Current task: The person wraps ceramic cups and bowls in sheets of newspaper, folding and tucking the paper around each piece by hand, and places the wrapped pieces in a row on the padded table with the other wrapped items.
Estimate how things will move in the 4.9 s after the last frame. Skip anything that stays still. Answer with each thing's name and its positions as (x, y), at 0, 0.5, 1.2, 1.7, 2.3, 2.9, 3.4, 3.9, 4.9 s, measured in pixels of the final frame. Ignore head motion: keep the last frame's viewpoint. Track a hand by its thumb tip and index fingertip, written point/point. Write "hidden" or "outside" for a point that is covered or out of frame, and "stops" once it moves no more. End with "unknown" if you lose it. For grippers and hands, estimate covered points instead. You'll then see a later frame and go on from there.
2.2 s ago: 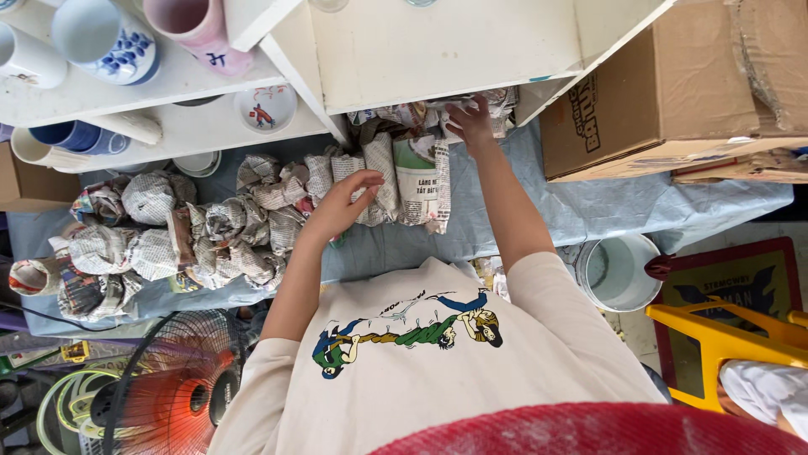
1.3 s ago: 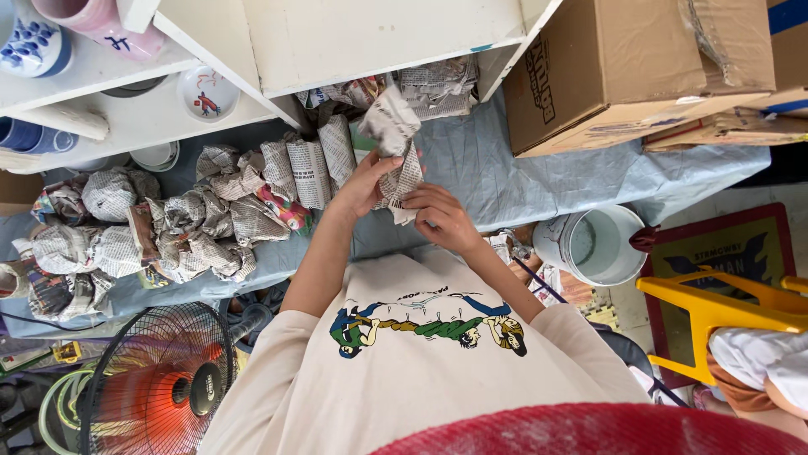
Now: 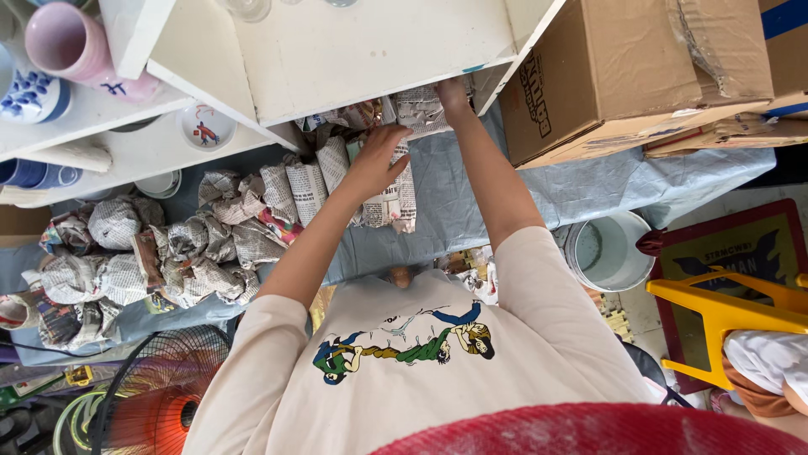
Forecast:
newspaper sheet with red masthead: hidden hidden hidden hidden (420, 123) (461, 136) (451, 162) (431, 159) (414, 162)
left hand: (408, 157)/(409, 130) (421, 105)/(426, 81) (425, 95)/(418, 49) (414, 70)/(400, 37) (425, 99)/(418, 63) (438, 105)/(429, 75) (436, 178)/(440, 183) (369, 183)/(380, 175) (365, 192)/(336, 154)
right hand: (437, 50)/(444, 46) (454, 103)/(459, 92) (445, 97)/(446, 94) (458, 97)/(463, 93) (444, 73)/(449, 75) (487, 154)/(480, 145) (475, 194)/(492, 183) (471, 170)/(457, 170) (474, 161)/(473, 149)

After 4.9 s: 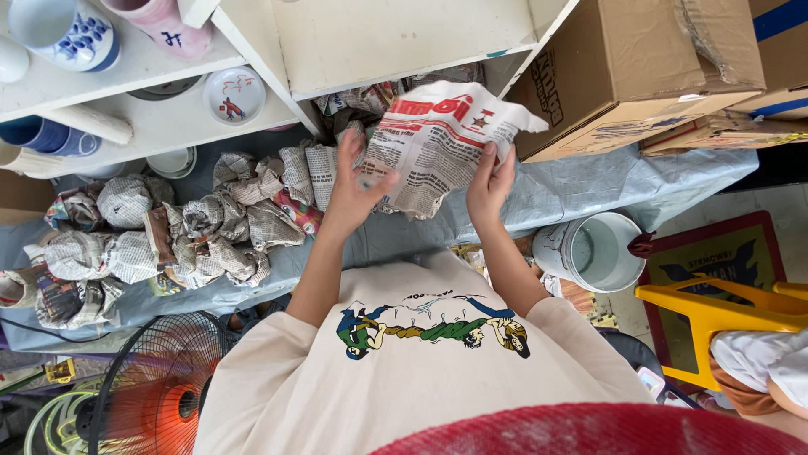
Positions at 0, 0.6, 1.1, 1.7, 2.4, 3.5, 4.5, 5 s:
small white dish with red figure: (235, 96) (235, 96) (235, 96) (235, 96) (235, 96) (235, 96) (320, 139) (491, 173)
newspaper sheet with red masthead: (432, 145) (364, 154) (374, 156) (386, 161) (365, 153) (237, 206) (232, 199) (427, 144)
left hand: (383, 173)/(355, 136) (343, 167)/(348, 164) (347, 169)/(346, 166) (353, 168)/(351, 163) (332, 166)/(341, 171) (229, 240)/(242, 232) (221, 235)/(230, 226) (411, 167)/(410, 161)
right hand: (489, 145)/(488, 135) (453, 183)/(425, 200) (430, 170)/(430, 150) (418, 165)/(414, 165) (398, 176)/(406, 155) (314, 136)/(302, 130) (350, 153)/(348, 164) (487, 196)/(476, 185)

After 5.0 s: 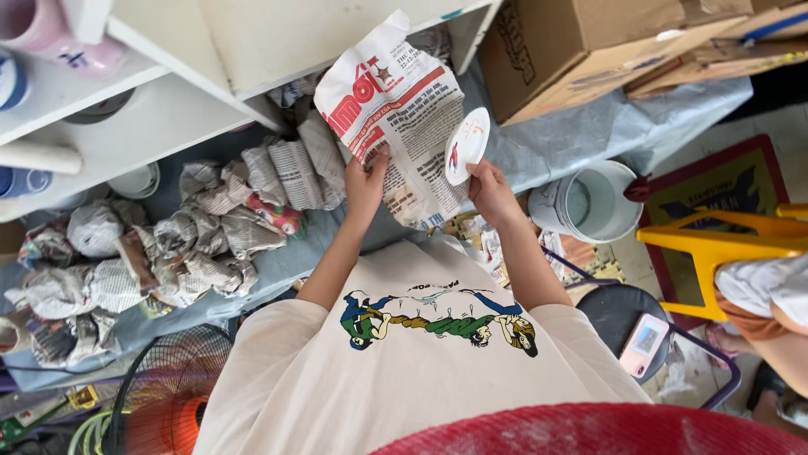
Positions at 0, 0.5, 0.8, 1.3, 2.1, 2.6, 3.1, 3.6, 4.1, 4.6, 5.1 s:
small white dish with red figure: (467, 145) (462, 154) (451, 155) (453, 158) hidden hidden hidden hidden hidden hidden hidden
newspaper sheet with red masthead: (398, 123) (429, 134) (419, 139) (427, 141) (448, 157) (451, 160) (448, 151) (448, 152) (452, 155) stops
left hand: (384, 150)/(383, 143) (435, 151)/(435, 148) (427, 168)/(431, 169) (423, 161)/(418, 157) (451, 210)/(452, 170) (435, 192)/(439, 176) (443, 172)/(442, 165) (453, 188)/(445, 163) (455, 176)/(449, 168) (455, 175)/(445, 162) (455, 171)/(450, 143)
right hand: (469, 168)/(457, 157) (471, 166)/(471, 171) (457, 162)/(461, 168) (457, 163)/(467, 156) (461, 169)/(455, 162) (492, 203)/(453, 179) (469, 181)/(457, 172) (452, 176)/(449, 173) (467, 135)/(474, 123) (457, 158)/(454, 148) (476, 154)/(481, 131)

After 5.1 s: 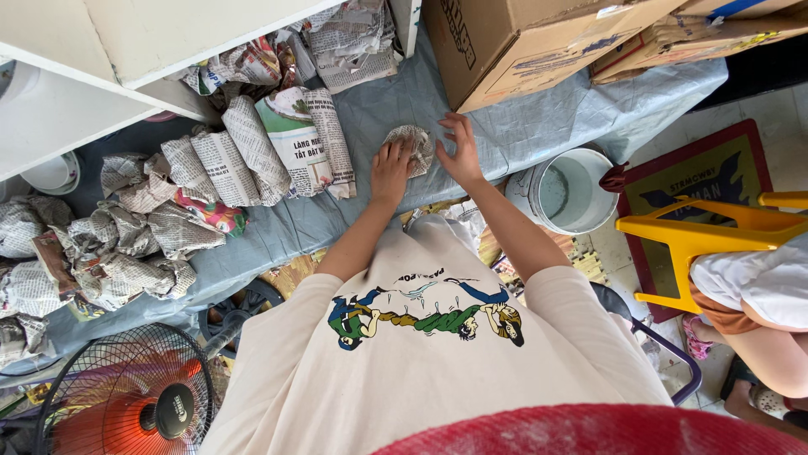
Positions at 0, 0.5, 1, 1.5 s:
left hand: (417, 160)/(410, 131) (417, 161)/(413, 137) (418, 163)/(431, 137) (416, 160)/(426, 139)
right hand: (437, 143)/(440, 118) (425, 167)/(419, 129) (435, 140)/(428, 121) (424, 154)/(424, 124)

